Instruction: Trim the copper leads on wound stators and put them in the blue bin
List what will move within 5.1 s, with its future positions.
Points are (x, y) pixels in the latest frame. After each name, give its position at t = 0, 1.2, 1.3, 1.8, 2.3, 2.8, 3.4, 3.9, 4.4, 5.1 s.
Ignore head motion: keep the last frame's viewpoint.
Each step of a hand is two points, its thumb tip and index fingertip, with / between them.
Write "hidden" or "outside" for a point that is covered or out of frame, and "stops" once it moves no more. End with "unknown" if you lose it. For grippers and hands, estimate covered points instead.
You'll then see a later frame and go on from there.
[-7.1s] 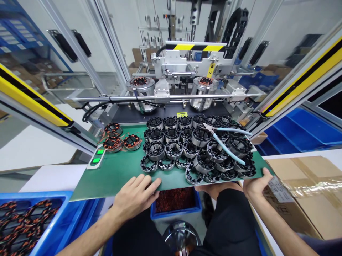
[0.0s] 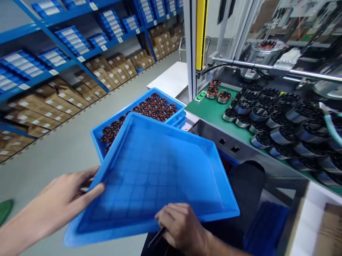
empty blue tray with white label: (159, 178) (231, 173) (228, 169) (225, 167) (223, 160) (228, 162) (228, 160) stops
black marker pen: (158, 236) (321, 202) (282, 182) (235, 151) (244, 179) (229, 187) (226, 186) (227, 185) (229, 187) (229, 190)
black marker cap: hidden (275, 173) (257, 165) (213, 152) (214, 144) (216, 141) stops
left hand: (102, 185)/(102, 180) (217, 156)/(209, 150) (218, 156)/(215, 147) (217, 155)/(205, 153) (215, 146)/(211, 147) (216, 144)/(210, 145) stops
right hand: (158, 228)/(159, 230) (268, 175)/(264, 175) (251, 165)/(250, 165) (234, 145)/(225, 150) (232, 171)/(240, 174) (218, 174)/(223, 174) (219, 171)/(223, 177) (221, 170)/(224, 178) (221, 171)/(225, 180) (222, 173)/(226, 182)

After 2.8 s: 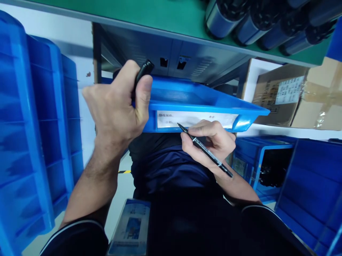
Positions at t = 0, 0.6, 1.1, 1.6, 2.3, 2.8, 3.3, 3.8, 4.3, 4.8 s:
black marker pen: (206, 150) (200, 148) (200, 144) (203, 147) (205, 149) (209, 149) (206, 150) (209, 147) (214, 146) (215, 147)
left hand: (148, 82)/(139, 91) (148, 80)/(141, 94) (147, 77)/(141, 92) (150, 78)/(141, 92) (149, 77)/(142, 90) (145, 78)/(145, 96) (147, 77)/(143, 91) (145, 76)/(145, 95) (144, 77)/(144, 95) (146, 78)/(139, 95)
right hand: (182, 136)/(191, 137) (181, 129)/(190, 138) (182, 125)/(192, 136) (183, 128)/(195, 138) (185, 129)/(197, 139) (187, 129)/(198, 139) (189, 130)/(200, 140) (191, 128)/(203, 139) (195, 125)/(208, 136) (196, 127)/(209, 138)

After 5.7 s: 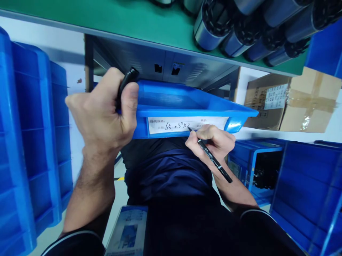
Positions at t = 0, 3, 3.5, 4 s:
black marker pen: (211, 155) (239, 149) (243, 150) (260, 144)
right hand: (191, 134)/(203, 145) (218, 131)/(231, 142) (221, 129)/(235, 143) (226, 136)/(237, 134)

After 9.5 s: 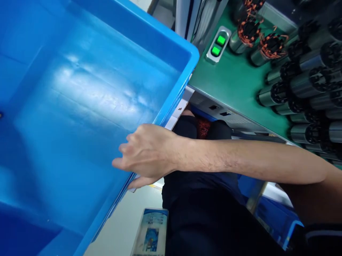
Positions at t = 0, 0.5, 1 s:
empty blue tray with white label: (75, 121) (59, 136) (44, 145)
right hand: (123, 183)/(135, 160) (104, 168)/(134, 155) (111, 162)/(129, 152)

